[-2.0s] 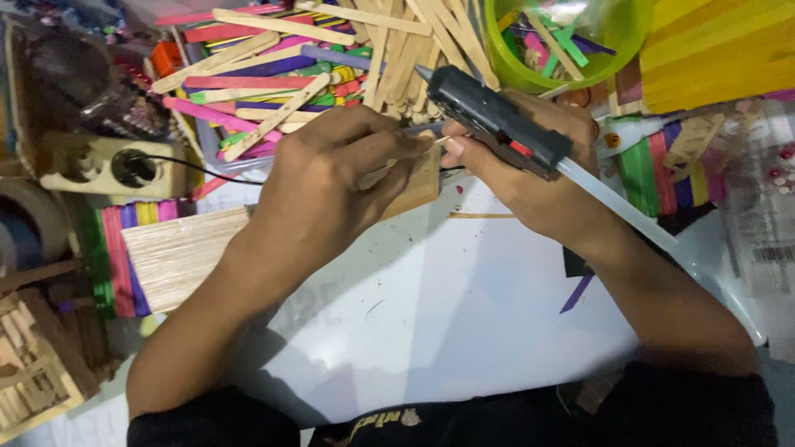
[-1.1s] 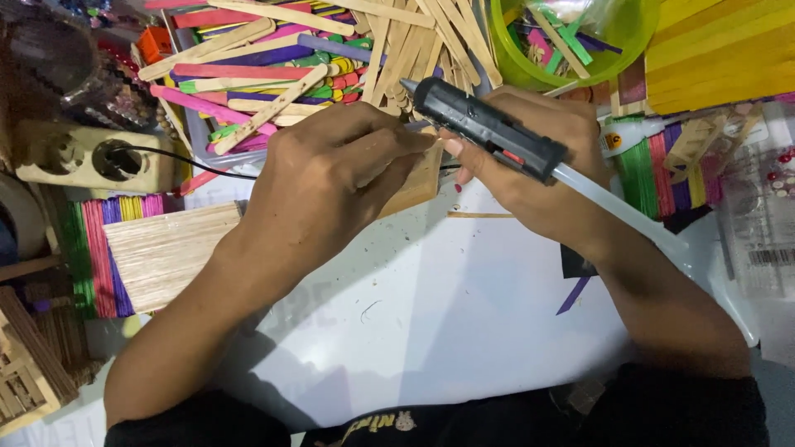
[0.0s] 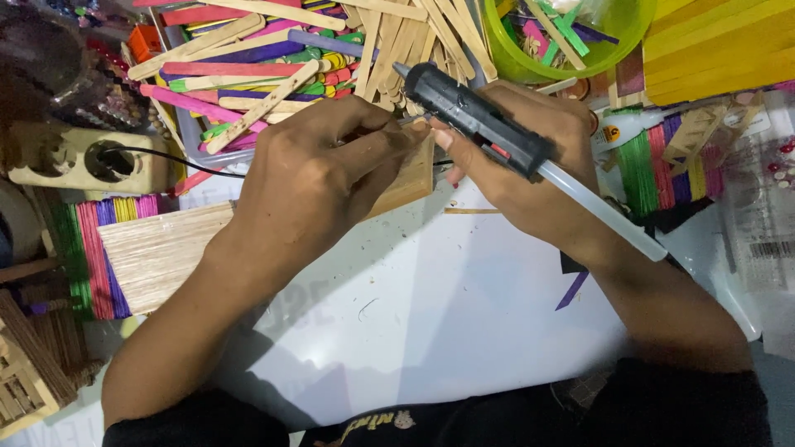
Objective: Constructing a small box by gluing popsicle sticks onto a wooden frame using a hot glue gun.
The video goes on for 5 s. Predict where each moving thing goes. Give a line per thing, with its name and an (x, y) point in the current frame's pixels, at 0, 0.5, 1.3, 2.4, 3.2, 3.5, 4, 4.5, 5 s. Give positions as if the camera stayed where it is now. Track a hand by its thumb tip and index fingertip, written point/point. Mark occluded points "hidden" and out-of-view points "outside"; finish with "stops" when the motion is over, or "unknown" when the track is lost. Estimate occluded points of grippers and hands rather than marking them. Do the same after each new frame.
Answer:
black hot glue gun: (482, 122) (551, 165) (489, 200) (491, 201) (493, 199) (497, 198) stops
plain popsicle stick: (432, 128) (496, 106) (505, 103) stops
right hand: (437, 126)/(432, 126) (507, 174)/(518, 135) (453, 203)/(486, 176) (452, 205)/(487, 176) (480, 191)/(490, 172) (485, 178)/(493, 169) (495, 169)/(501, 174) (484, 182)/(496, 172) (485, 192)/(499, 174)

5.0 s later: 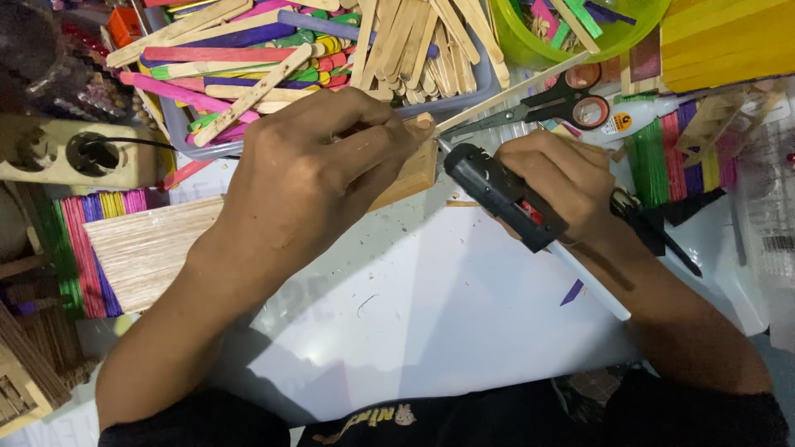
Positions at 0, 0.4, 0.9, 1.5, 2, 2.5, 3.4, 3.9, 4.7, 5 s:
black hot glue gun: (504, 196) (499, 199) (497, 202) (465, 277) (473, 270) stops
plain popsicle stick: (512, 91) (511, 92) (512, 89) (513, 92) (457, 123) (449, 134) stops
right hand: (487, 187)/(502, 167) (499, 161)/(501, 164) (502, 163)/(503, 159) (486, 242)/(462, 243) (495, 133)/(471, 107) (448, 135)/(451, 133) (450, 124)/(461, 132) (455, 123)/(466, 131) (450, 120)/(458, 130) (448, 123)/(457, 126)

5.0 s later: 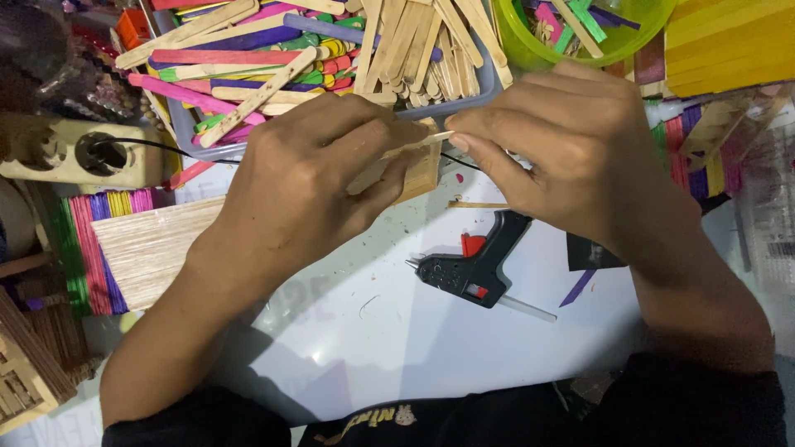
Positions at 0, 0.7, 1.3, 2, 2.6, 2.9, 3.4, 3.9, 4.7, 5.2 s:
plain popsicle stick: (448, 134) (448, 136) (449, 135) (454, 134) (447, 138) (446, 138) (447, 138) (448, 138) (522, 114) (519, 117)
left hand: (408, 146)/(417, 131) (409, 147)/(408, 142) (409, 146)/(409, 140) (413, 147)/(402, 151) (403, 142)/(413, 136) (405, 140)/(417, 138) (409, 139)/(387, 157) (415, 140)/(383, 159) (419, 142)/(395, 153) (417, 145)/(398, 151)
right hand: (451, 126)/(459, 129) (450, 129)/(458, 132) (452, 129)/(457, 133) (463, 128)/(455, 125) (464, 118)/(453, 131) (458, 122)/(447, 131) (460, 118)/(450, 131) (467, 118)/(451, 127) (461, 196)/(476, 181) (441, 157)/(449, 156)

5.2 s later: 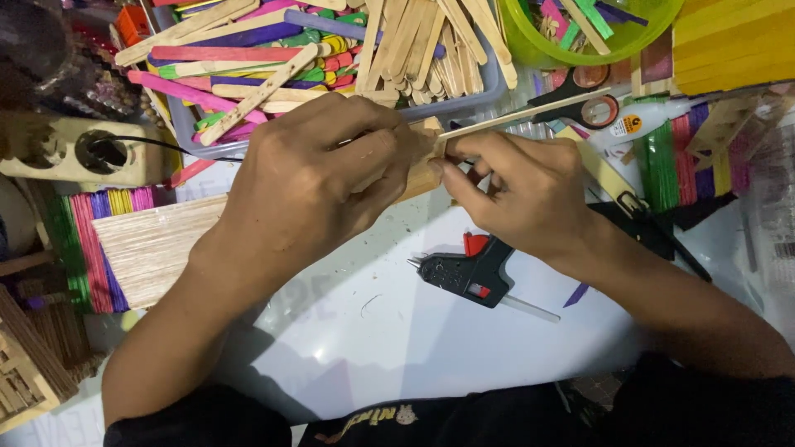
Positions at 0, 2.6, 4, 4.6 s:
plain popsicle stick: (524, 114) (527, 112) (534, 141) (530, 124)
left hand: (420, 143)/(401, 149) (415, 142)/(403, 147) (422, 157)/(403, 170) (414, 153)/(387, 173)

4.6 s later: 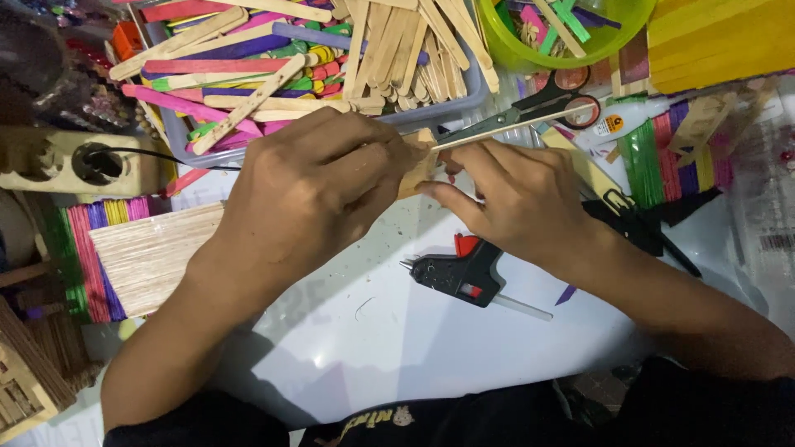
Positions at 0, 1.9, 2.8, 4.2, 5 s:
small open wooden box: (416, 170) (416, 176) (382, 199) (403, 226) (423, 227)
plain popsicle stick: (513, 125) (514, 135) (507, 61) (535, 73) (548, 40)
left hand: (403, 156)/(377, 176) (406, 160)/(405, 163) (374, 145)/(369, 118) (376, 190)/(384, 150) (375, 193)/(388, 94)
right hand: (425, 174)/(455, 173) (734, 162)/(745, 125) (611, 135)/(638, 151) (452, 201)/(435, 151) (479, 192)/(465, 136)

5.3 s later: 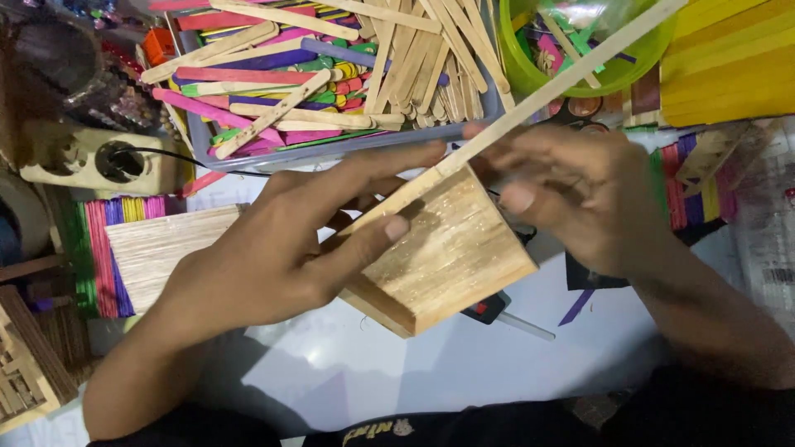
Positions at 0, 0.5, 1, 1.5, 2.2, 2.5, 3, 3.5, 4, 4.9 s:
small open wooden box: (437, 252) (458, 269) (451, 258) (448, 261) (431, 237) (383, 175) (430, 194) (439, 201) (438, 197) (454, 201)
plain popsicle stick: (562, 82) (596, 149) (601, 149) (598, 154) (587, 99) (401, 46) (499, 62) (457, 57) (429, 45) (433, 63)
left hand: (401, 223)/(433, 149) (420, 252)/(467, 189) (423, 241)/(462, 185) (423, 237)/(462, 188) (399, 217)/(433, 157) (331, 150)/(343, 72) (403, 179)/(420, 110) (400, 179)/(408, 101) (404, 178)/(397, 75) (431, 197)/(423, 127)
right hand: (501, 188)/(482, 153) (511, 203)/(501, 186) (515, 189)/(509, 179) (514, 194)/(516, 178) (535, 175)/(504, 167) (606, 110)/(609, 115) (480, 164)/(483, 132) (569, 115)/(555, 128) (505, 176)/(523, 103) (481, 190)/(488, 131)

